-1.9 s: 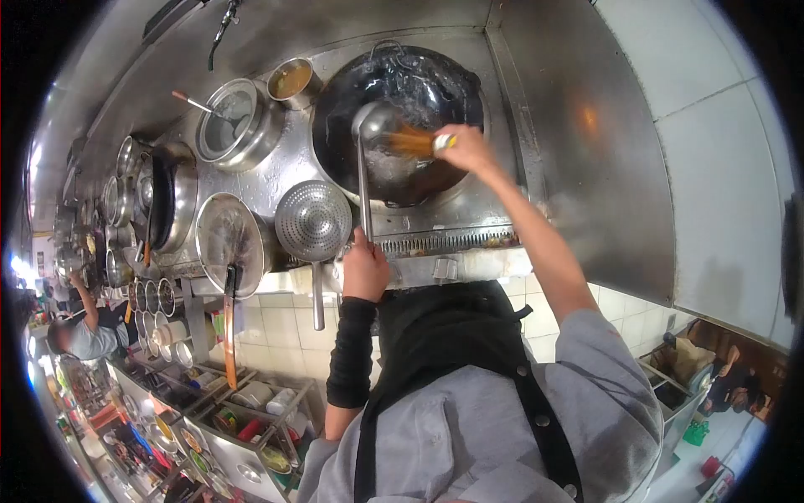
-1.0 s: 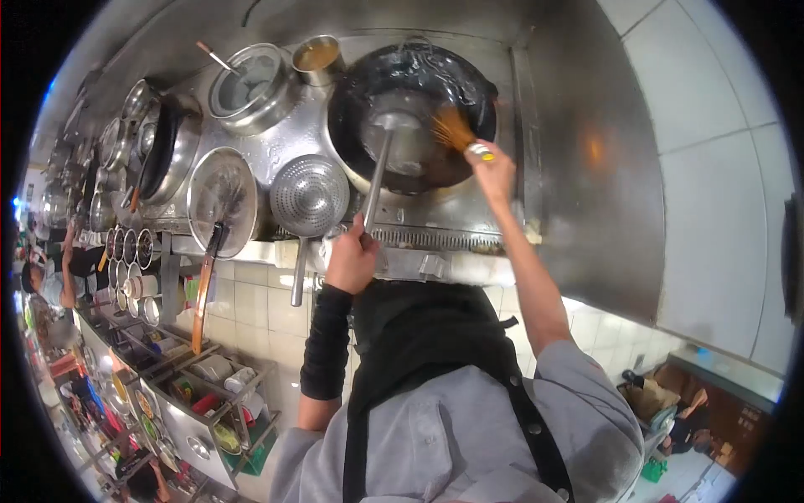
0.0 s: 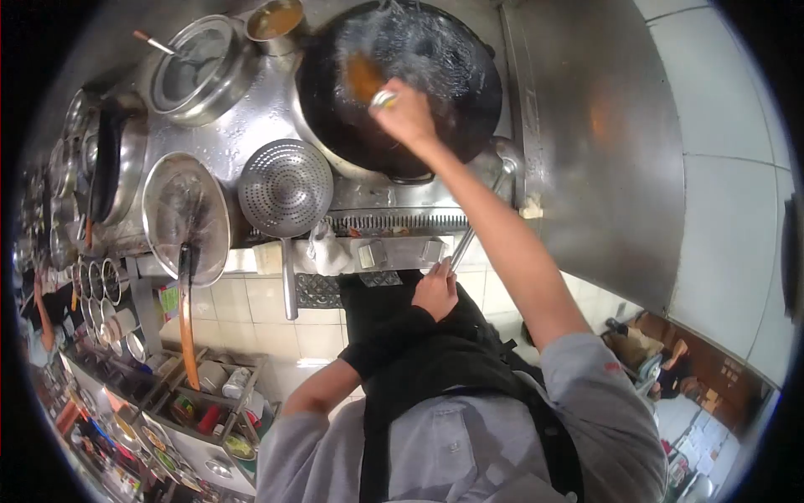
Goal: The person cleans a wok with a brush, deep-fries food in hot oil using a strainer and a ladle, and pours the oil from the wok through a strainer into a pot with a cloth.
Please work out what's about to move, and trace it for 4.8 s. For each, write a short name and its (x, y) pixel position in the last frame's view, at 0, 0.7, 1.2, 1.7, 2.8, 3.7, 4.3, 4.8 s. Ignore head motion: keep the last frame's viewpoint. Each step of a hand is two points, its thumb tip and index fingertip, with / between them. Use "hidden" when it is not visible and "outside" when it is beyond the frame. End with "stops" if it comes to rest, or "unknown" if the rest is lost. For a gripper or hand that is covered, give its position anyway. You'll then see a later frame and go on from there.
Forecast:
bamboo wok brush: (371, 84) (412, 128) (369, 120) (362, 124) (367, 116) (433, 62) (550, 115) (552, 155)
white cloth: (327, 251) (327, 251) (327, 251) (327, 251) hidden (320, 271) (357, 221) (401, 196)
left hand: (453, 279)/(449, 263) outside/(507, 497) outside (548, 483)/(550, 456) (443, 341)/(440, 293) (300, 263)/(322, 252) (341, 193)/(358, 193) (405, 214)/(391, 178)
right hand: (378, 107)/(385, 95) (427, 153)/(427, 135) (383, 144)/(389, 127) (382, 147)/(390, 129) (382, 141)/(390, 120) (437, 97)/(440, 78) (548, 161)/(549, 136) (549, 202)/(567, 179)

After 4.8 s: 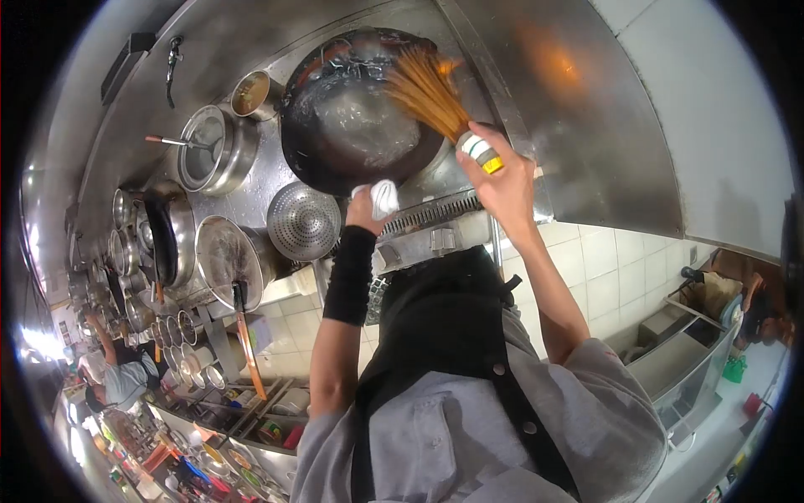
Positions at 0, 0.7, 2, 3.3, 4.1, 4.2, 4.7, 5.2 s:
black wok: (363, 112) (341, 125) (346, 128) (360, 108) stops
bamboo wok brush: (445, 112) (391, 192) (470, 35) (306, 116) (390, 39) (345, 90) (361, 103) (369, 162)
white cloth: (379, 199) (335, 226) (340, 209) (308, 314) (307, 354) (314, 338) (349, 245) (394, 185)
left hand: (392, 213)/(370, 187) (331, 213)/(325, 227) (325, 193)/(331, 205) (303, 301)/(314, 303) (304, 344)/(310, 342) (313, 328)/(318, 327) (360, 260)/(343, 236) (391, 199)/(380, 179)
right hand: (465, 154)/(474, 125) (414, 204)/(418, 190) (472, 65)/(482, 44) (321, 137)/(327, 117) (381, 82)/(388, 64) (355, 116)/(360, 98) (377, 120)/(379, 102) (409, 153)/(402, 132)

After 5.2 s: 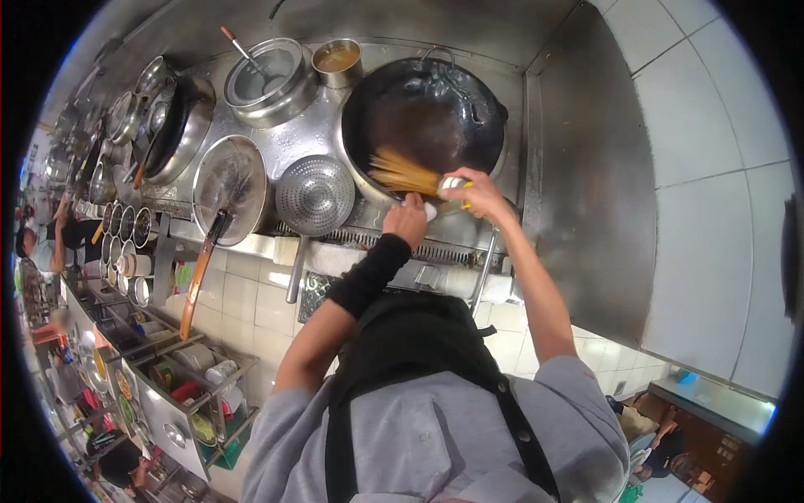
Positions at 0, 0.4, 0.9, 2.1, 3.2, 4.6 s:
bamboo wok brush: (418, 180) (417, 130) (513, 137) (459, 247) stops
white cloth: (423, 210) (376, 292) (272, 303) (219, 309) (217, 233) (313, 82)
mesh strainer with wooden handle: (222, 215) (222, 215) (222, 215) (230, 208) (496, 154) (439, 163)
steel oil pot: (246, 197) (246, 197) (246, 197) (246, 197) (240, 195) (331, 110)
left hand: (415, 220)/(414, 198) (385, 285)/(374, 276) (274, 293)/(268, 285) (207, 300)/(218, 301) (220, 223)/(220, 220) (333, 62)/(326, 58)
right hand: (456, 192)/(459, 172) (434, 143)/(441, 129) (490, 179)/(517, 171) (272, 323)/(277, 323) (423, 298)/(427, 303) (438, 285)/(443, 299)

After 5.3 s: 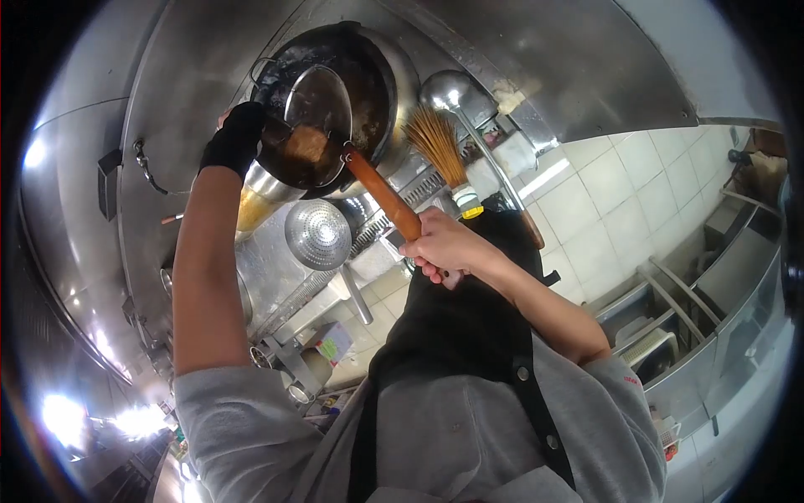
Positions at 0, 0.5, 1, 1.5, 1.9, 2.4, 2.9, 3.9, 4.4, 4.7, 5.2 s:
white cloth: (241, 166) (258, 145) (222, 200) (267, 281) (301, 298) (386, 243) (375, 260) stops
mesh strainer with wooden handle: (335, 141) (325, 146) (268, 217) (239, 270) (212, 272) (200, 269) (224, 218) (263, 386) (269, 383) (269, 383) (274, 377)
steel oil pot: (284, 167) (268, 172) (249, 188) (254, 264) (270, 288) stops
golden fried food piece: (304, 145) (318, 119) (305, 133) (299, 134) stops
left hand: (255, 123)/(255, 123) (253, 124)/(250, 123) (213, 189)/(207, 189) (255, 293)/(256, 287) (275, 309)/(283, 305) (357, 271)/(350, 266) (349, 298)/(334, 290) outside outside outside outside
right hand: (401, 251)/(419, 248) (409, 253)/(427, 257) (379, 266)/(384, 261) (349, 275)/(348, 276) (357, 283)/(348, 280) (391, 288)/(382, 283) (389, 244)/(385, 237) (372, 380)/(372, 368) (403, 408)/(395, 393) (411, 411)/(401, 399) (355, 375)/(357, 364)

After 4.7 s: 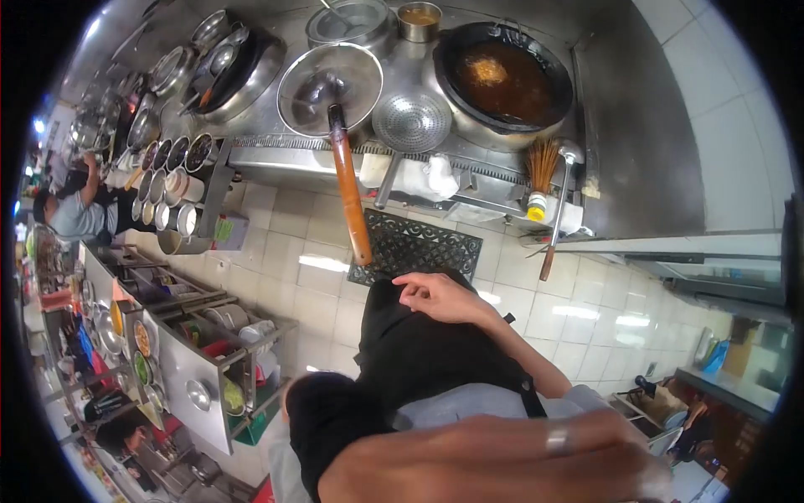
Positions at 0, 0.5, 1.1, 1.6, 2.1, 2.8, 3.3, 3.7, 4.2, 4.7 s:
mesh strainer with wooden handle: (335, 111) (338, 113) (320, 98) outside (439, 25) (345, 107) stops
left hand: outside/(606, 498) (491, 465)/(491, 405) unknown
right hand: (406, 300)/(396, 283) (348, 227)/(347, 223) (360, 236)/(363, 233) (444, 34)/(442, 38) (471, 146)/(462, 123) (394, 236)/(388, 219) (436, 237)/(425, 222) (540, 270)/(551, 266) (544, 251)/(545, 259) (538, 255)/(541, 261)

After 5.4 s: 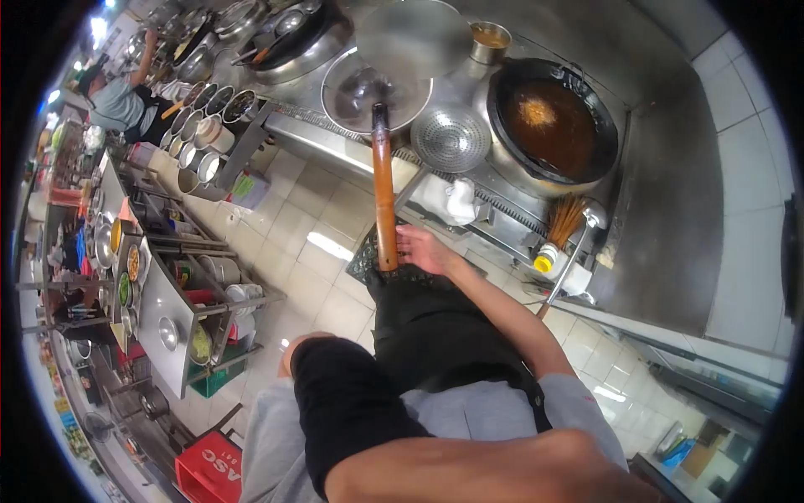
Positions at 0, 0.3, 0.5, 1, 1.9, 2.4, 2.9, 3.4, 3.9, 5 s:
mesh strainer with wooden handle: (379, 108) (383, 107) (405, 113) (562, 119) (619, 138) (595, 114) (589, 119) (589, 122) (571, 133) (569, 110)
left hand: outside outside outside (513, 403)/(518, 426) (446, 323)/(470, 323) (473, 326)/(493, 323) (456, 306)/(476, 303) (456, 305)/(474, 300) (465, 296)/(482, 292) (478, 291)/(494, 287)
right hand: (400, 229)/(389, 232) (391, 224)/(391, 225) (424, 240)/(427, 236) (545, 237)/(542, 221) (594, 224)/(594, 214) (589, 195)/(590, 177) (587, 210)/(585, 194) (585, 210)/(586, 195) (565, 215)/(577, 194) (578, 218)/(584, 195)

